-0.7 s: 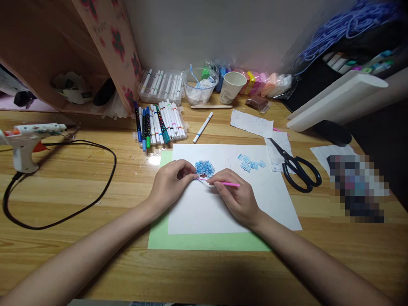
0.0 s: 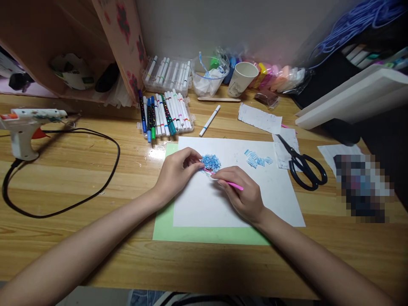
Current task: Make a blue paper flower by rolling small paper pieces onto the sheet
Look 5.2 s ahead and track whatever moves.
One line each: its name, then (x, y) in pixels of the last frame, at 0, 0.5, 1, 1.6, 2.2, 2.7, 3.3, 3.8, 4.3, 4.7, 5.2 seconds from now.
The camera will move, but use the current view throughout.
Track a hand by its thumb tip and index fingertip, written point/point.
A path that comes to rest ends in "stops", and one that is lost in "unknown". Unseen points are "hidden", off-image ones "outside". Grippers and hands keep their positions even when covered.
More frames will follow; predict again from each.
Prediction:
pink rolling tool: (226, 180) (241, 184) (239, 168) (259, 166) (254, 170) (248, 174) (250, 171) (244, 180) (251, 168) stops
small blue paper square: (208, 173) (208, 171) (215, 176) (231, 172) (229, 171) (227, 177) stops
left hand: (204, 164)/(201, 162) (202, 168)/(201, 162) (211, 173)/(209, 169) (232, 173)/(230, 173) (228, 175)/(226, 175) (226, 178)/(224, 177) (228, 179)/(224, 176) (225, 178)/(221, 182) (227, 179)/(225, 176) (228, 179)/(225, 177) (230, 181)/(225, 179)
right hand: (221, 182)/(210, 178) (234, 185)/(224, 180) (222, 179)/(225, 176) (236, 176)/(243, 174) (234, 179)/(239, 178) (232, 181)/(235, 184) (233, 181)/(235, 181) (230, 187)/(230, 191) (232, 178)/(237, 177) (231, 179)/(236, 178) (230, 181)/(237, 181)

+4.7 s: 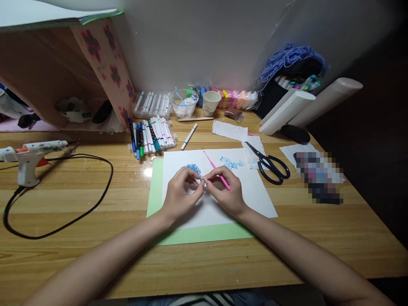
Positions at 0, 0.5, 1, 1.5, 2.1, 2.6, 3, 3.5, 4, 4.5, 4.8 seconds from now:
pink rolling tool: (217, 170) (217, 172) (217, 174) (216, 174) (226, 163) (243, 156) (222, 169) (225, 163) (217, 172) stops
small blue paper square: (204, 182) (204, 182) (204, 184) (202, 181) (215, 186) stops
small blue paper square: hidden hidden hidden hidden (212, 169) (228, 156) hidden hidden hidden hidden hidden
left hand: (203, 182)/(200, 180) (204, 183)/(200, 182) (202, 182)/(200, 183) (202, 180)/(200, 182) (201, 179)/(198, 180) (203, 182)/(202, 183) (206, 188)/(208, 190) (212, 192)/(216, 191) (211, 192)/(212, 192) (210, 192)/(210, 187) (209, 191)/(209, 188)
right hand: (205, 181)/(209, 180) (205, 183)/(209, 182) (204, 185)/(208, 185) (205, 184)/(209, 187) (217, 172)/(220, 173) (232, 156)/(233, 155) (223, 181)/(220, 181) (221, 175)/(220, 175) (218, 193)/(217, 186) (217, 189)/(219, 186) (216, 190)/(220, 184)

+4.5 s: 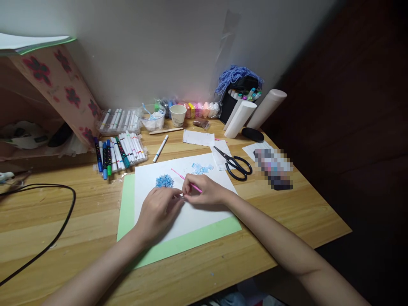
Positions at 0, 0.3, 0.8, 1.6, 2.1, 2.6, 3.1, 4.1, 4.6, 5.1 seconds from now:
pink rolling tool: (187, 181) (187, 180) (187, 179) (186, 177) (187, 175) (187, 175) (184, 180) (177, 197) (175, 196) (172, 195)
small blue paper square: (182, 196) (183, 198) (179, 196) (178, 196) (178, 195) (178, 196) (178, 199) (159, 191) (161, 192) (154, 191)
left hand: (181, 202)/(181, 196) (180, 200)/(181, 197) (177, 195)/(176, 198) (176, 194)/(174, 199) (176, 196)/(176, 197) (175, 195)/(174, 197) (176, 197)/(176, 200) (156, 190)/(157, 192) (159, 190)/(158, 191) (150, 185)/(152, 190)
right hand: (189, 197)/(188, 194) (186, 199)/(189, 192) (182, 199)/(188, 192) (179, 195)/(185, 191) (180, 193)/(188, 189) (180, 193)/(186, 190) (181, 198)/(185, 196) (180, 194)/(172, 202) (175, 198)/(169, 201) (173, 199)/(169, 201)

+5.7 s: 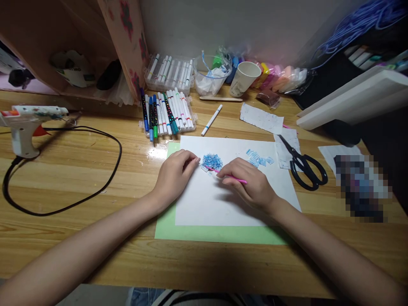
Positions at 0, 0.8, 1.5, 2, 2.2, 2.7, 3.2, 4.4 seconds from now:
pink rolling tool: (227, 176) (210, 154) (222, 159) (228, 164) (228, 164) (221, 161) (216, 162) (217, 157)
left hand: (198, 160)/(198, 165) (197, 161)/(197, 166) (197, 160)/(197, 165) (206, 172)/(203, 173) (204, 171)/(204, 174) (201, 167)/(199, 170) (201, 163)/(199, 168) (203, 171)/(201, 171)
right hand: (223, 179)/(219, 181) (195, 163)/(211, 162) (211, 160)/(218, 165) (218, 165)/(225, 171) (217, 164)/(225, 170) (209, 165)/(215, 168) (205, 169)/(213, 168) (212, 162)/(212, 164)

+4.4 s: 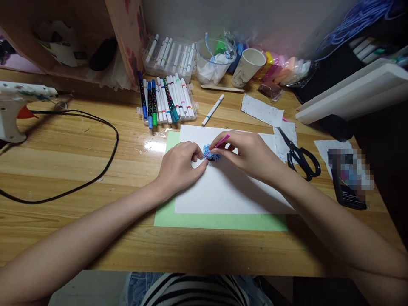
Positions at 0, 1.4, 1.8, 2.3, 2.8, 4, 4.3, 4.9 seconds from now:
pink rolling tool: (219, 145) (272, 140) (262, 149) (258, 151) (236, 162) (234, 172) (245, 170) (234, 171)
small blue paper square: hidden hidden (246, 154) (234, 160) (217, 170) (210, 160) stops
left hand: (204, 161)/(201, 160) (200, 152)/(198, 156) (198, 149)/(198, 155) (208, 162)/(209, 162) (214, 170)/(210, 170) (208, 159)/(207, 160) (209, 162)/(209, 162) (207, 158)/(207, 159)
right hand: (214, 151)/(213, 153) (264, 137)/(252, 135) (255, 157)/(251, 153) (240, 161)/(246, 159) (223, 171)/(223, 168) (226, 172)/(225, 169) (234, 169)/(233, 168) (226, 171)/(224, 171)

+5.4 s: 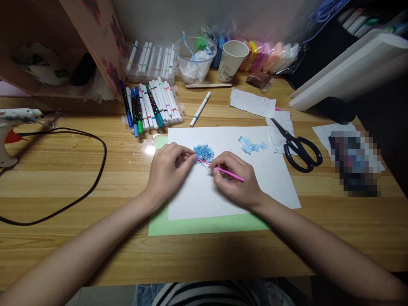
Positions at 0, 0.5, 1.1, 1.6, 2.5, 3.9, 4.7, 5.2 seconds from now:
pink rolling tool: (221, 170) (219, 169) (202, 145) (210, 144) (207, 147) (220, 140) (206, 145) (199, 142)
small blue paper square: (202, 163) (199, 162) (193, 158) (196, 156) (194, 157) hidden hidden hidden
left hand: (194, 157)/(193, 157) (188, 151)/(189, 155) (187, 152)/(189, 156) (188, 152)/(189, 157) (188, 152)/(189, 158) (189, 155)/(189, 159) stops
right hand: (216, 170)/(211, 171) (214, 170)/(206, 169) (191, 149)/(203, 158) (199, 147)/(204, 153) (195, 151)/(199, 156) (206, 142)/(210, 148) (191, 152)/(201, 157) (186, 148)/(203, 155)

